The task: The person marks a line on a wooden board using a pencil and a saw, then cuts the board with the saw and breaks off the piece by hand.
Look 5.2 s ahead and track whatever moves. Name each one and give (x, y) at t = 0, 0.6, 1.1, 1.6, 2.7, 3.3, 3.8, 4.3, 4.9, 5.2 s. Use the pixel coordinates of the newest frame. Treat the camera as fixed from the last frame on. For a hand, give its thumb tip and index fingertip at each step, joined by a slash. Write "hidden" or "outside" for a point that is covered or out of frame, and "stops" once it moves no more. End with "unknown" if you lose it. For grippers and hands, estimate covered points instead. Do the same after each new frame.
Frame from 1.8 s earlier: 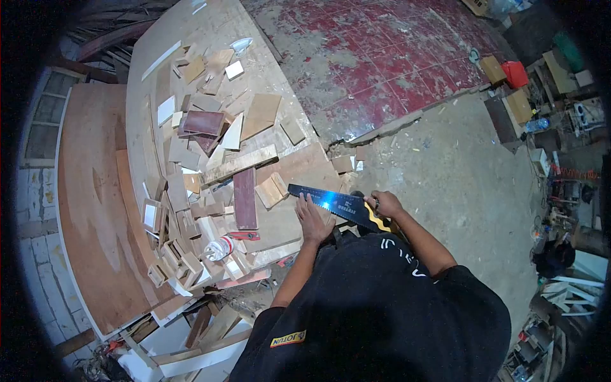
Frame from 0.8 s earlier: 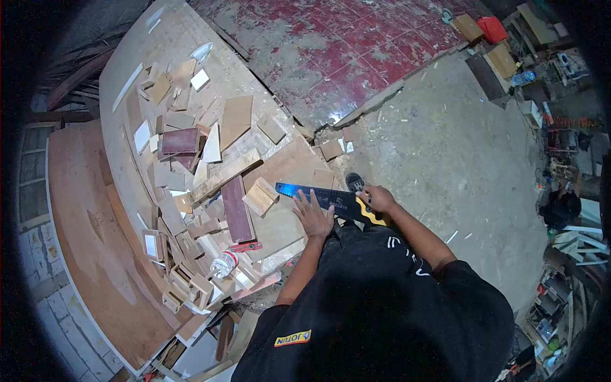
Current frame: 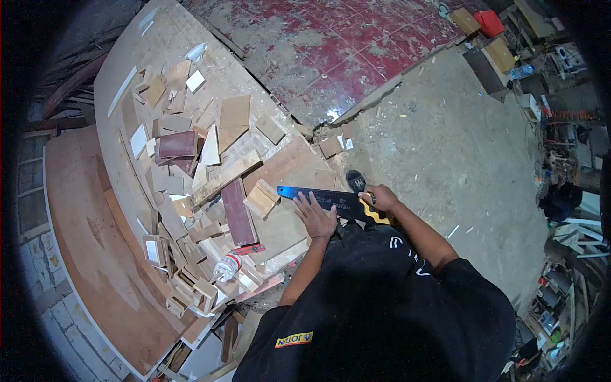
hand saw with yellow handle: (334, 202) (335, 201) (334, 202) (329, 196) (358, 154) (354, 164) (328, 197) (325, 199) (319, 198) (318, 198)
dark pencil: (372, 198) (373, 197) (380, 198) (373, 197) (404, 173) (401, 179) (374, 198) (368, 200) (363, 203) (362, 204)
small light wooden box: (262, 199) (262, 199) (262, 199) (262, 199) (261, 190) (233, 212) stops
left hand: (334, 206)/(308, 192) (334, 206)/(309, 191) (334, 206)/(308, 191) (336, 207)/(306, 194) (273, 202)/(241, 182) (252, 216)/(215, 213) (320, 214)/(289, 202) (327, 205)/(307, 187) (331, 205)/(314, 188) (331, 206)/(313, 188)
right hand: (359, 196)/(366, 196) (360, 197)/(368, 199) (366, 199)/(375, 200) (360, 195)/(369, 196) (390, 167)/(393, 177) (387, 173)/(391, 180) (359, 198)/(368, 199) (355, 199)/(364, 199) (349, 201)/(358, 201) (350, 200)/(358, 201)

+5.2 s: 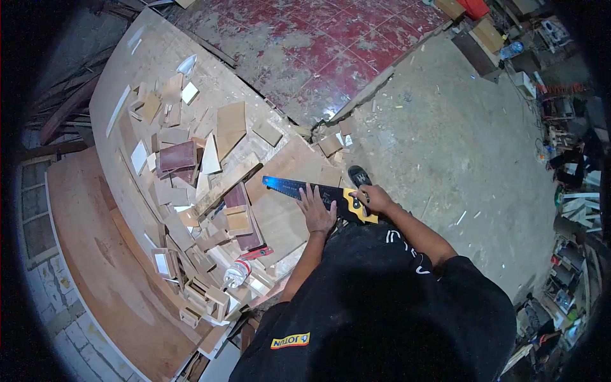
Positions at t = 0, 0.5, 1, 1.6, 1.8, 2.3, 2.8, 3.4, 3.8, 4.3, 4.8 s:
dark pencil: (366, 197) (365, 197) (365, 197) (365, 196) (365, 196) (366, 196) (365, 195) (358, 188) (353, 183) (343, 182) (342, 185)
right hand: (353, 194)/(361, 194) (353, 193)/(360, 194) (352, 194)/(360, 195) (352, 193)/(360, 195) (352, 194)/(360, 195) (352, 194)/(359, 195) (353, 193)/(360, 195) (360, 181)/(362, 181) (345, 182)/(345, 178) (336, 184)/(337, 180) (334, 188)/(337, 183)

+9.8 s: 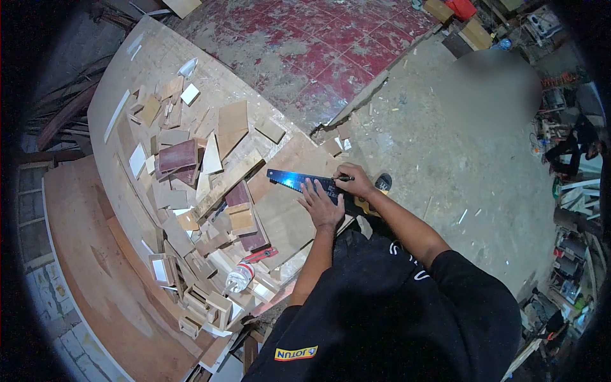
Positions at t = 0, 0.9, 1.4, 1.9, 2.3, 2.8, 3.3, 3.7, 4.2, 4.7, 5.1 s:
dark pencil: (344, 179) (345, 176) (351, 178) (353, 178) (352, 177) (352, 178) (352, 178) (352, 177) (357, 173) (376, 185) (381, 187)
right hand: (337, 181)/(338, 177) (337, 182)/(339, 176) (342, 181)/(344, 177) (344, 182)/(346, 176) (343, 182)/(345, 177) (343, 182)/(345, 178) (343, 182)/(345, 176) (343, 182)/(345, 177) (345, 177)/(347, 173) (367, 181)/(369, 181) (366, 186)/(372, 191)

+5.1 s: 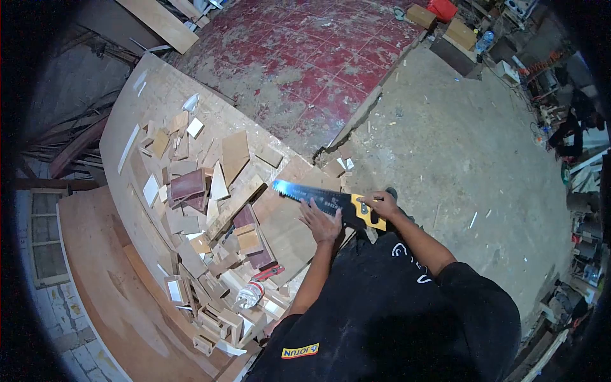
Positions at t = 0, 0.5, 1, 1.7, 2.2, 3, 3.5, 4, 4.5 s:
hand saw with yellow handle: (331, 203) (392, 160) (375, 175) (323, 211) (323, 211) (279, 220) (301, 225) (307, 226) (302, 230)
dark pencil: (378, 199) (422, 193) (410, 206) (369, 233) (375, 220) (341, 117) (274, 167) (307, 160) (304, 155)
narrow plywood strip: (330, 184) (328, 202) (332, 202) (334, 194) (335, 195) (318, 160) (298, 200) (290, 194) (290, 194)
left hand: (339, 210)/(309, 199) (336, 217)/(316, 209) (338, 205)/(320, 205) (312, 205)/(312, 211) (316, 210)/(314, 218) (276, 226)/(277, 234) (297, 231)/(300, 239) (304, 230)/(309, 239) (297, 234)/(302, 243)
right hand: (363, 199)/(370, 204) (407, 182)/(403, 190) (393, 199)/(394, 207) (357, 228)/(356, 228) (366, 221)/(369, 214) (324, 121)/(324, 120) (267, 180)/(272, 175) (298, 171)/(298, 156) (297, 170)/(302, 146)

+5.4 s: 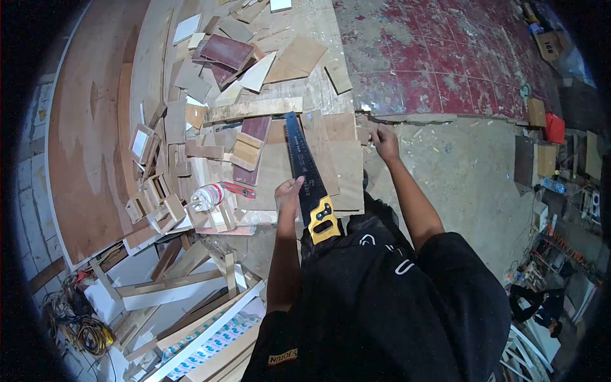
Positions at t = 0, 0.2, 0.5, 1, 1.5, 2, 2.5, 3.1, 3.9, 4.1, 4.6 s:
dark pencil: (380, 155) (385, 164) (359, 189) (344, 186) stops
left hand: (302, 178)/(301, 187) (312, 175)/(310, 185) (312, 177)/(308, 186) (314, 180)/(305, 188) (317, 182)/(307, 179) (315, 181)/(306, 181) (316, 180)/(305, 180) (316, 180)/(305, 181) (317, 180)/(305, 179) (316, 180)/(299, 169) (323, 189)/(314, 165)
right hand: (371, 131)/(373, 131) (375, 158)/(380, 158) (347, 184)/(348, 170) (336, 190)/(333, 166) (337, 191)/(333, 166) (337, 191)/(334, 166) (335, 197)/(333, 165) stops

